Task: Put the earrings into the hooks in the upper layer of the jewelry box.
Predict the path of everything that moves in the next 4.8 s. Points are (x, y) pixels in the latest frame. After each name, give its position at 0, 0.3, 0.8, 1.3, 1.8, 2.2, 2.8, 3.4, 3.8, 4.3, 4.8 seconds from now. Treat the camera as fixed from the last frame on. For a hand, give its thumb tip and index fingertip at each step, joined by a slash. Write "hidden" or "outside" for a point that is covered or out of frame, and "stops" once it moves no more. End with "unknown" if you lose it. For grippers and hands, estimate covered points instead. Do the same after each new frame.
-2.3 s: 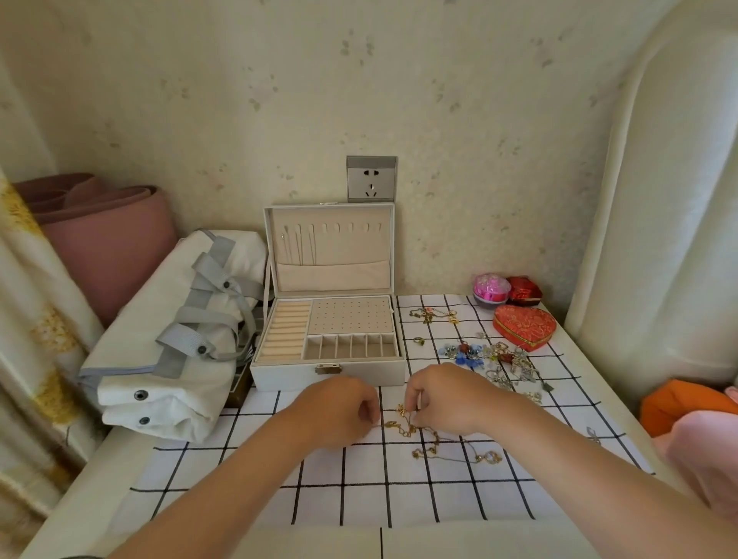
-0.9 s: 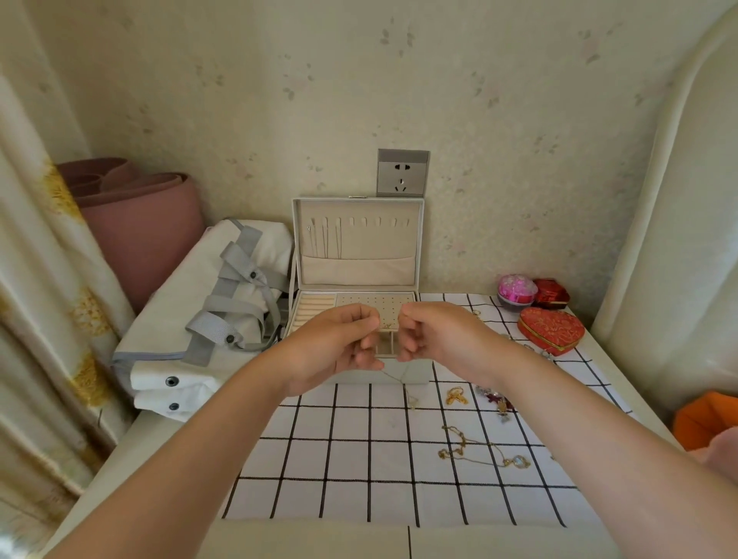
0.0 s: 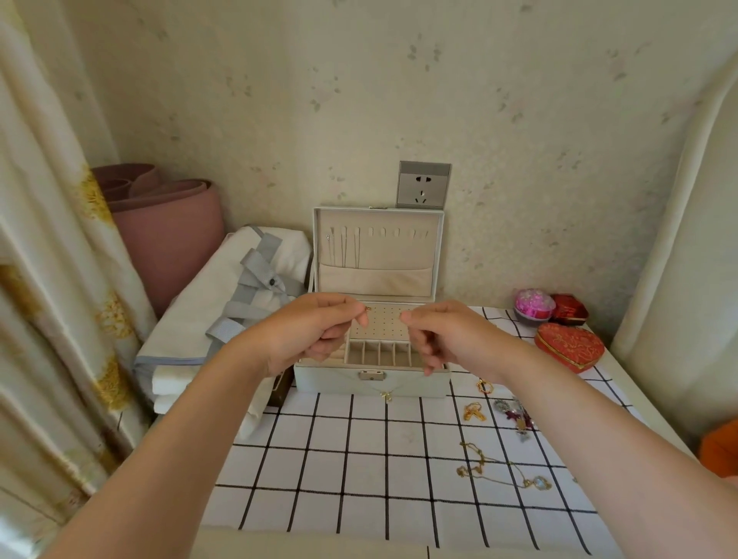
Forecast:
thin gold necklace with small charm: (387, 386) (380, 332) (377, 298) (373, 286) (369, 284) (364, 237) (367, 241) (363, 245) (366, 246) stops
left hand: (361, 305)/(365, 326) (355, 249)/(361, 265) (351, 230)/(352, 243) (352, 226)/(351, 241) (353, 243)/(349, 260) (365, 241)/(370, 259) (374, 270)/(387, 262) (376, 269)/(380, 274) (345, 272)/(353, 270) (351, 274)/(357, 265) (363, 274)/(362, 263)
right hand: (399, 318)/(422, 344) (395, 282)/(379, 285) (373, 233)/(369, 243) (375, 217)/(375, 224) (376, 243)/(377, 258) (349, 272)/(342, 272) (373, 245)/(364, 253) (366, 294)/(362, 294) (371, 251)/(371, 263) (372, 263)/(369, 273) (380, 275)/(373, 264)

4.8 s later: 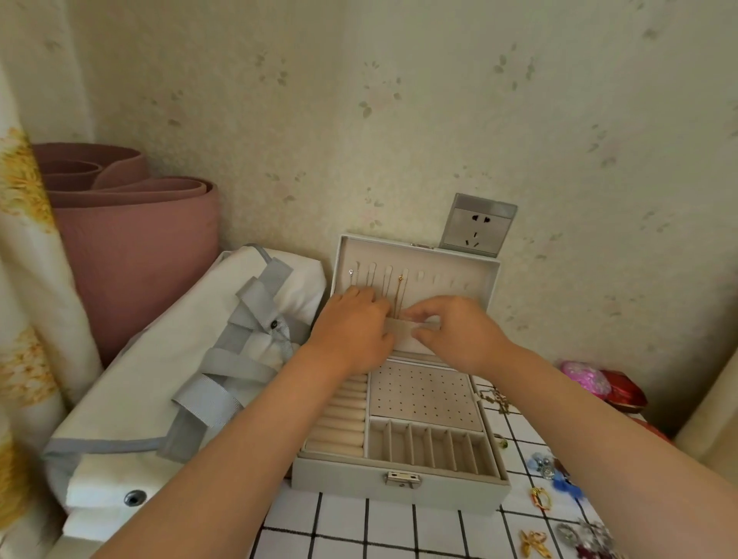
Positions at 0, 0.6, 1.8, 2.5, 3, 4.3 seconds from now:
gold chain necklace with heart pendant: (496, 399) (496, 399) (534, 390) (532, 409) (453, 375) (395, 381)
left hand: (392, 326)/(389, 310) (501, 375)/(506, 364) (535, 356)/(527, 348) (549, 258)/(548, 272) (470, 225)/(467, 239) (402, 269)/(398, 289)
right hand: (413, 329)/(403, 313) (509, 388)/(498, 384) (532, 334)/(523, 347) (554, 287)/(534, 301) (496, 247)/(478, 255) (432, 265)/(432, 274)

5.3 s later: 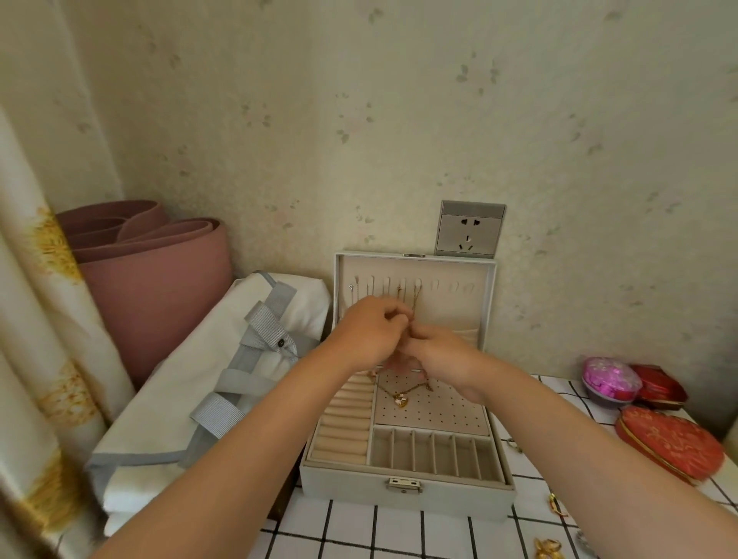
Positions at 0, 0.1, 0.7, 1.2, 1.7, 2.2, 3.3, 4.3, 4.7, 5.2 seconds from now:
gold chain necklace with heart pendant: (401, 390) (402, 390) (411, 383) (405, 364) (421, 324) (419, 314) (415, 303) stops
left hand: (403, 315)/(417, 313) (387, 315)/(400, 309) (429, 351)/(438, 356) (421, 332)/(424, 342) (392, 342)/(396, 329) (404, 349)/(397, 331) (478, 443)/(485, 436) outside outside (524, 490)/(502, 528)
right hand: (391, 341)/(385, 346) (396, 345)/(396, 361) (416, 330)/(413, 346) (394, 375)/(393, 370) (415, 319)/(414, 330) (419, 320)/(412, 309) (498, 443)/(488, 436) outside outside (588, 547)/(553, 537)

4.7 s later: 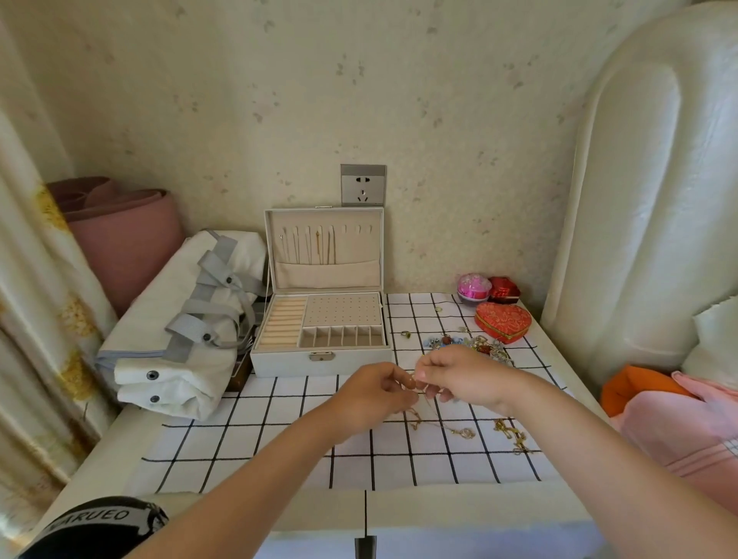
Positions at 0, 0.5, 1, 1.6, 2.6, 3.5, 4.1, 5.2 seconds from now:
gold necklace with pale blue pendant: (432, 415) (414, 402) (383, 402) (322, 282) (340, 275) (337, 242) (343, 255) (342, 246)
left hand: (417, 396)/(415, 389) (364, 317)/(354, 337) (372, 318)/(369, 334) (325, 241)/(323, 249) (333, 225)/(326, 245) (332, 254)/(340, 257) (346, 275)/(352, 276) (329, 279)/(338, 258)
right hand: (417, 370)/(416, 387) (411, 352)/(395, 353) (373, 342)/(349, 347) (344, 232)/(332, 245) (354, 224)/(353, 227) (331, 271)/(325, 283) (346, 250)/(341, 263) (342, 241)/(338, 248)

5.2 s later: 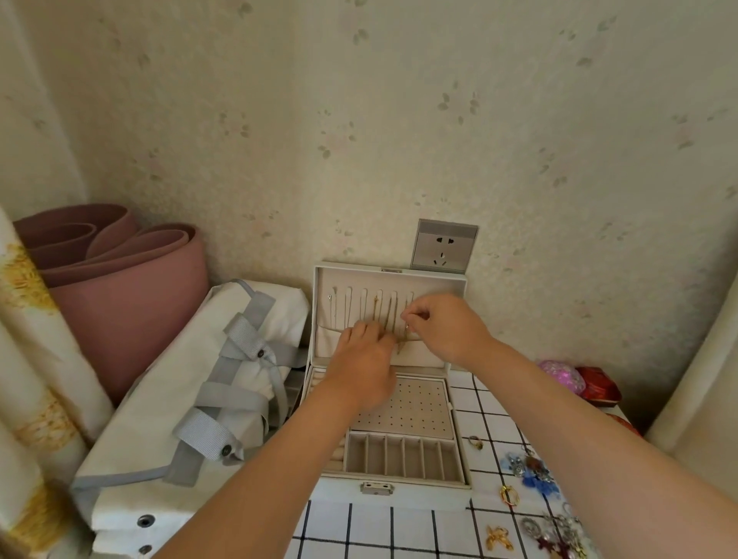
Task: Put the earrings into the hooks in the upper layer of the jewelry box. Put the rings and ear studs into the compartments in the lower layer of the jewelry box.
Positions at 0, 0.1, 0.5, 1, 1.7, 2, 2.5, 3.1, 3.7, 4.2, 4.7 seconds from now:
gold ring: (509, 494) (509, 494) (509, 494) (509, 494) (509, 494) (509, 494) (509, 494) (509, 494) (501, 446) (368, 440) (313, 438)
left hand: (387, 362)/(397, 332) (390, 363)/(399, 333) (393, 361)/(398, 337) (393, 357)/(397, 334) (407, 354)/(412, 328) (487, 392)/(493, 379) (470, 431)/(474, 428) (501, 416)/(500, 414) (472, 434)/(475, 425) (328, 431)/(335, 422) (300, 426)/(309, 417)
right hand: (408, 314)/(401, 321) (408, 324)/(399, 333) (409, 344)/(396, 343) (403, 337)/(400, 342) (430, 350)/(418, 334) (520, 394)/(508, 383) (530, 425)/(513, 400) (522, 467)/(506, 458) (497, 461)/(491, 446) (365, 444)/(362, 441) (315, 444)/(314, 440)

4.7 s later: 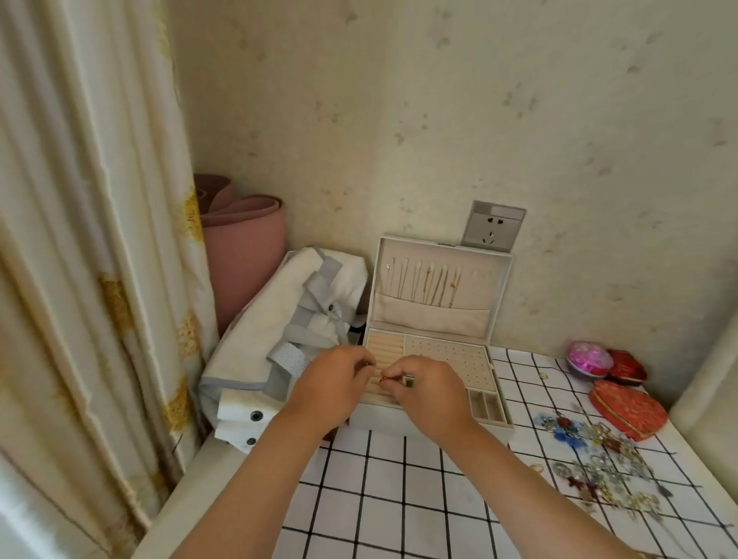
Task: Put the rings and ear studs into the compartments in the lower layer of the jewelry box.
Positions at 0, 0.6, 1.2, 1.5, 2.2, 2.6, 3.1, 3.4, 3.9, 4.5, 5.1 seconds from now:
left hand: (371, 363)/(376, 358) (368, 354)/(374, 349) (382, 346)/(383, 345) (392, 345)/(380, 347) (378, 391)/(383, 387) (382, 395)/(387, 390) (380, 393)/(383, 382) (380, 396)/(387, 392) (372, 385)/(375, 366) (371, 387)/(391, 370) (372, 384)/(382, 367)
right hand: (380, 381)/(379, 377) (382, 374)/(383, 372) (382, 368)/(372, 333) (382, 358)/(377, 344) (385, 393)/(377, 387) (382, 393)/(390, 395) (378, 387)/(378, 392) (382, 390)/(377, 390) (383, 377)/(375, 379) (387, 379)/(379, 368) (380, 387)/(375, 390)

